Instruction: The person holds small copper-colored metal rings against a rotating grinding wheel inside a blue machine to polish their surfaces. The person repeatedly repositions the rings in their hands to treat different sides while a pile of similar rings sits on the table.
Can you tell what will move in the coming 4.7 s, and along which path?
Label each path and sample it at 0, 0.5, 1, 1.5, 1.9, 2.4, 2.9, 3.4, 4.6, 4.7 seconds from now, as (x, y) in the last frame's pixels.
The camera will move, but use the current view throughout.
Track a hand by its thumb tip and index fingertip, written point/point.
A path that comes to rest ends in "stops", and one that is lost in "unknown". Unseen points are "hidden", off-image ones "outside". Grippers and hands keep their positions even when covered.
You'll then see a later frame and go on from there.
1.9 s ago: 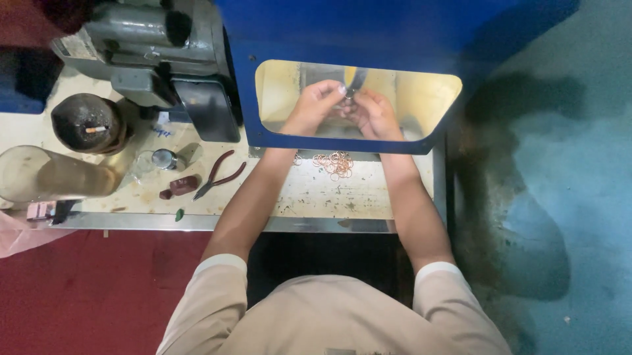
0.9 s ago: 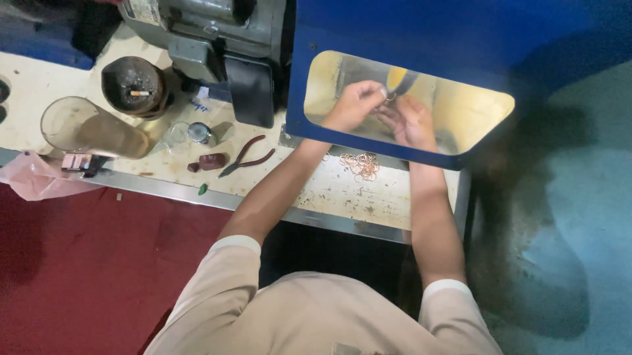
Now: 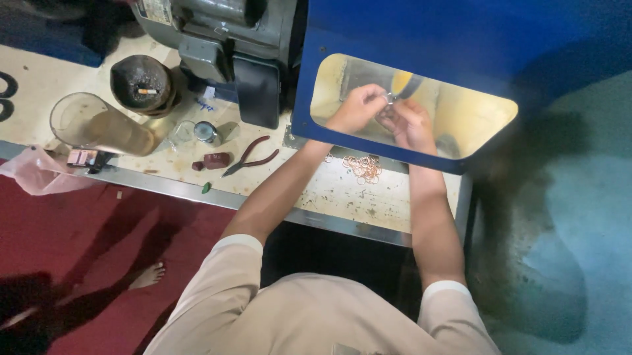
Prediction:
small shiny metal ring: (390, 98) (391, 99) (391, 98) (388, 93) (388, 94) (389, 96) (389, 96) (389, 95) (382, 88) (378, 87)
left hand: (387, 98)/(391, 98) (391, 99)/(393, 98) (392, 96)/(395, 94) (391, 95)/(394, 93) (393, 95)/(395, 94) (392, 97)/(395, 95) (391, 96)/(392, 91) (388, 94)/(390, 91) (383, 91)/(384, 88) (376, 88)/(375, 87)
right hand: (393, 101)/(396, 102) (389, 102)/(395, 102) (393, 101)/(398, 105) (389, 96)/(391, 100) (387, 98)/(392, 102) (391, 99)/(394, 103) (393, 99)/(395, 102) (390, 96)/(393, 101) (381, 101)/(386, 98) (375, 110)/(383, 101)

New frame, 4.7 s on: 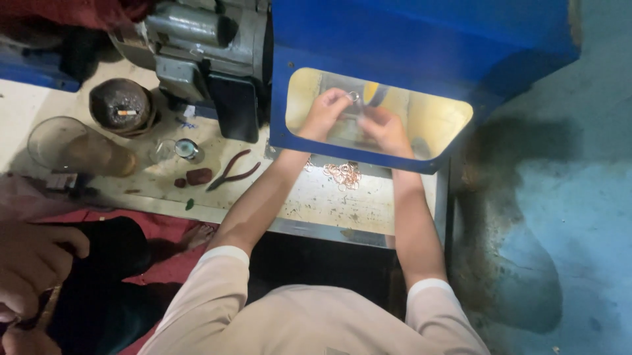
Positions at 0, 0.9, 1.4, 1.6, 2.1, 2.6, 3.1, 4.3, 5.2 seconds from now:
small shiny metal ring: (354, 97) (346, 87) (358, 102) (361, 107) (363, 103) (364, 104) (364, 106) (363, 109) (368, 103)
left hand: (353, 97)/(352, 96) (348, 90)/(341, 80) (361, 103)/(356, 95) (365, 106)/(362, 98) (366, 103)/(366, 98) (366, 104)/(365, 99) (364, 107)/(362, 101) (366, 109)/(364, 102) (371, 102)/(370, 99)
right hand: (354, 118)/(361, 109) (364, 107)/(391, 91) (348, 129)/(352, 122) (357, 113)/(363, 111) (368, 106)/(369, 112) (366, 105)/(367, 112) (365, 110)/(370, 116) (362, 113)/(370, 118) (369, 106)/(371, 108)

